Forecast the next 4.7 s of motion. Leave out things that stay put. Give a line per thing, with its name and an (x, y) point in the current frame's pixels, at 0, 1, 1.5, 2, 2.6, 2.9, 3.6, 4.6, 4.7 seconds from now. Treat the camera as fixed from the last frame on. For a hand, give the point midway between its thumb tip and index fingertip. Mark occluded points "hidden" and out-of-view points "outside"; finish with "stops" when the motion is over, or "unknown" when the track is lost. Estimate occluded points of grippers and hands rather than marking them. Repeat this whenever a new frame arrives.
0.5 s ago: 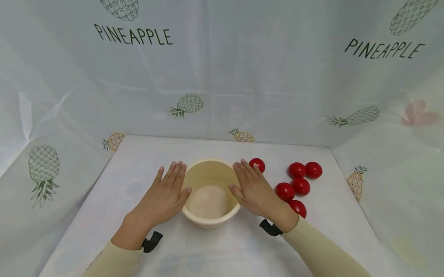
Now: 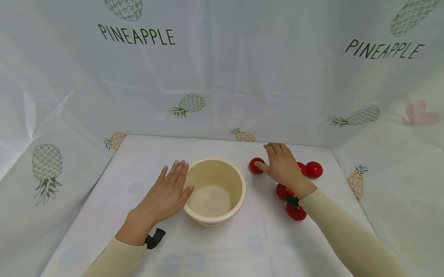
red tomato: (257, 165) (256, 161) (257, 155) (223, 162) (200, 188) (199, 192) (211, 200) stops
right hand: (262, 159) (260, 163) (262, 156) (228, 166) (203, 193) (202, 196) (203, 195) (276, 188) (286, 196)

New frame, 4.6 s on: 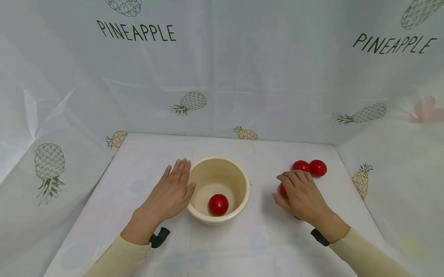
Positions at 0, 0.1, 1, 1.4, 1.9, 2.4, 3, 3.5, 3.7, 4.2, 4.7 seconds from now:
red tomato: hidden hidden (299, 208) (313, 199) (294, 171) (260, 157) (214, 172) (209, 180) (209, 181) (208, 183) (209, 188)
right hand: (279, 188) (289, 195) (306, 213) (317, 202) (303, 172) (267, 158) (219, 173) (213, 180) (213, 182) (213, 183) (214, 175)

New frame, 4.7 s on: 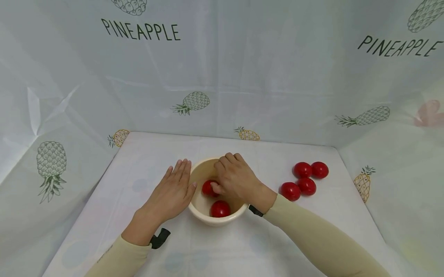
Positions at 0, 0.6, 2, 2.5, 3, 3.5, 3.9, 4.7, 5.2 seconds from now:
red tomato: (290, 192) hidden (289, 190) (285, 183) (271, 169) (233, 165) (215, 182) (209, 188) (204, 204)
right hand: (216, 176) (263, 168) (296, 193) (292, 185) (277, 172) (239, 167) (219, 183) (212, 190) (209, 192)

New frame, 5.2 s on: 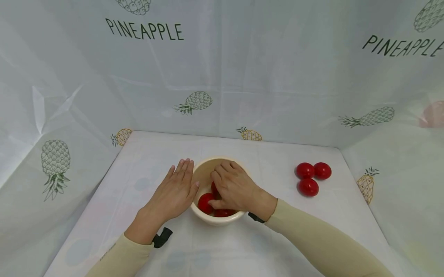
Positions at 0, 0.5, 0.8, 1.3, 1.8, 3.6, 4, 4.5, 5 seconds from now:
red tomato: (308, 188) (308, 188) (308, 188) (308, 188) hidden (300, 185) (289, 178) (278, 169) (262, 157)
right hand: (212, 192) (215, 184) (224, 174) (263, 165) (298, 178) (308, 189) (297, 182) (285, 171) (268, 159)

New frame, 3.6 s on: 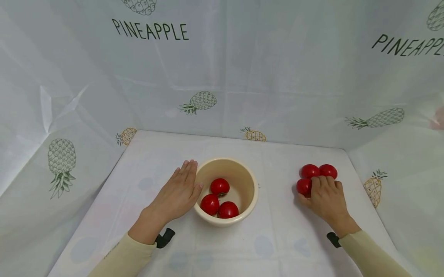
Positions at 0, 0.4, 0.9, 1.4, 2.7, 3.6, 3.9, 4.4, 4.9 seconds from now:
red tomato: (305, 187) (294, 180) (283, 170) (266, 158) (234, 181) (235, 195) stops
right hand: (313, 191) (302, 183) (290, 173) (272, 160) (238, 183) (239, 179) (244, 174) (285, 159) (315, 169)

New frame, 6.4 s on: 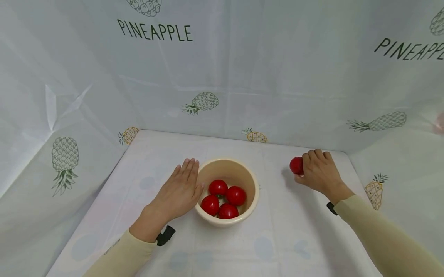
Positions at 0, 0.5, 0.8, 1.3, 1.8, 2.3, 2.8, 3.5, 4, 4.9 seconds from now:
red tomato: (298, 165) (279, 158) (260, 154) (229, 175) (224, 189) (220, 192) stops
right hand: (307, 168) (287, 160) (266, 156) (234, 177) (229, 191) (226, 193) (232, 182) (281, 156) (322, 172) (333, 180)

